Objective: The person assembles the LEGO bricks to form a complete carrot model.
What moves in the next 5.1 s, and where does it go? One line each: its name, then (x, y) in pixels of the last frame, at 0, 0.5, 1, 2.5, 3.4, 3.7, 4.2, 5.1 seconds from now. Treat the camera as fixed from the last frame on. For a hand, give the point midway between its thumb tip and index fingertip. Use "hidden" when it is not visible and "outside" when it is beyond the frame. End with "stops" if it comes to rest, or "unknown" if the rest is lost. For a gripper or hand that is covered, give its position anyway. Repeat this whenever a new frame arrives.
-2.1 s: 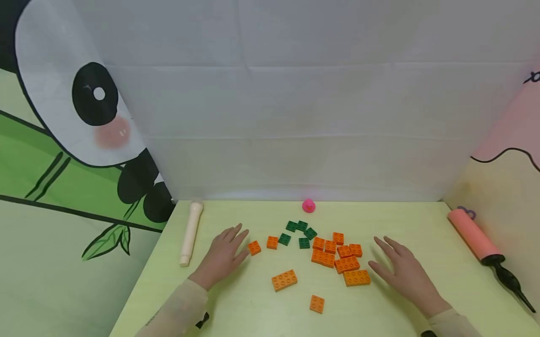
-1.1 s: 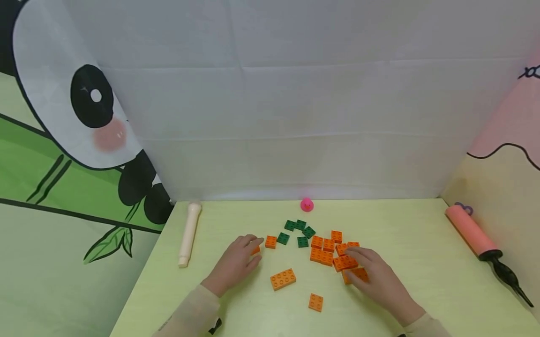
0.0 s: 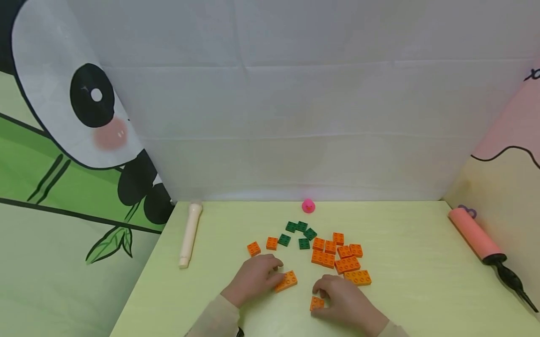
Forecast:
long yellow-orange brick: (286, 281) (285, 280) (283, 277) (288, 267) (291, 267) (292, 267) (289, 262) (291, 263)
small yellow-orange square brick: (316, 303) (316, 298) (310, 285) hidden hidden hidden hidden hidden
right hand: (303, 303) (301, 299) (296, 287) (285, 268) (284, 267) (285, 266) stops

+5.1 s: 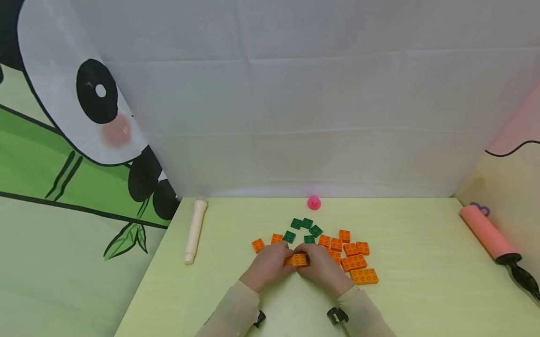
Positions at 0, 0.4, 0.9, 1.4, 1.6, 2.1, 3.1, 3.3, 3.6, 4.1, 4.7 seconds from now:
right hand: (287, 261) (289, 261) (289, 260) (289, 259) (289, 259) (288, 260) (287, 260) (288, 261) (287, 261) (288, 260) (331, 261)

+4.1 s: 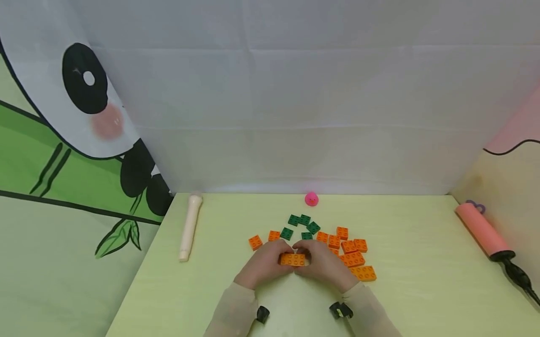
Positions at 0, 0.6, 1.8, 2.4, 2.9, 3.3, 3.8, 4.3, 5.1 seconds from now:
long yellow-orange brick: (364, 273) (364, 273) (361, 276) (343, 270) (319, 259) (308, 258) stops
right hand: (286, 258) (330, 258) (350, 278) (333, 270) (306, 260) (296, 258) (293, 259) stops

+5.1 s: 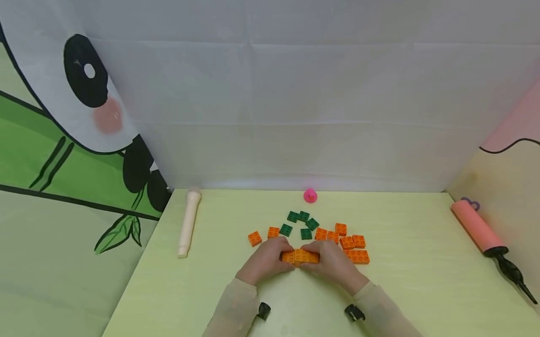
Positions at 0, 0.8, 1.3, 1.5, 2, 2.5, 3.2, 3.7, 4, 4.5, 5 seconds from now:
long yellow-orange brick: (290, 257) (292, 261) (297, 263) (297, 264) (298, 265) (299, 267) (308, 274) (314, 279) (316, 280) stops
long yellow-orange brick: (307, 256) (310, 261) (315, 263) (317, 264) (317, 265) (318, 268) (326, 273) (333, 278) stops
left hand: (288, 259) (289, 263) (293, 266) (294, 267) (295, 267) (295, 269) (300, 250) (335, 253) (347, 254) stops
right hand: (292, 256) (294, 262) (300, 265) (301, 265) (301, 266) (303, 269) (310, 274) (317, 280) stops

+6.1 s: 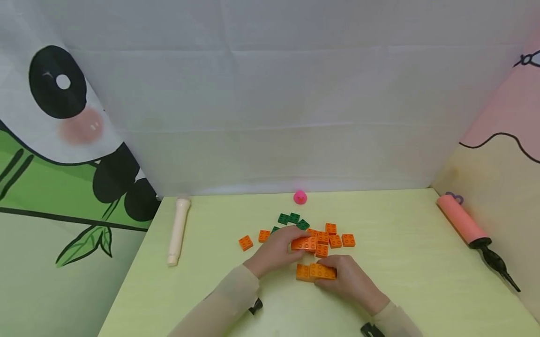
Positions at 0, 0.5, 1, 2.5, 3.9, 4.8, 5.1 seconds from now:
long orange brick: (304, 243) (293, 259) (296, 263) (297, 264) (290, 271) stops
left hand: (299, 242) (289, 258) (291, 263) (297, 262) (287, 267) (244, 239) (243, 240)

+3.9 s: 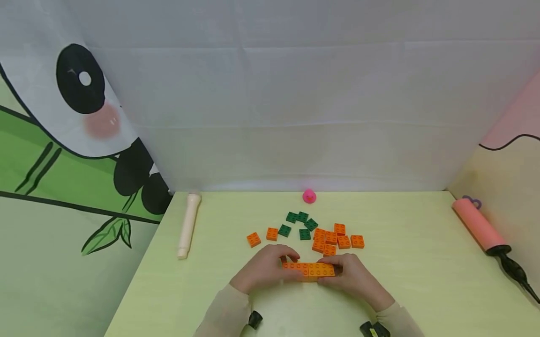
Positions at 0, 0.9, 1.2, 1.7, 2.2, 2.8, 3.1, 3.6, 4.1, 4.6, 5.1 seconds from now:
small orange square brick: (253, 240) (254, 239) (253, 238) (253, 239) (259, 243) (277, 250) (286, 256) (292, 260) stops
left hand: (293, 265) (252, 235) (251, 237) (251, 240) (257, 243) (275, 251) (284, 256) (291, 261) (291, 257) (288, 255) (288, 260)

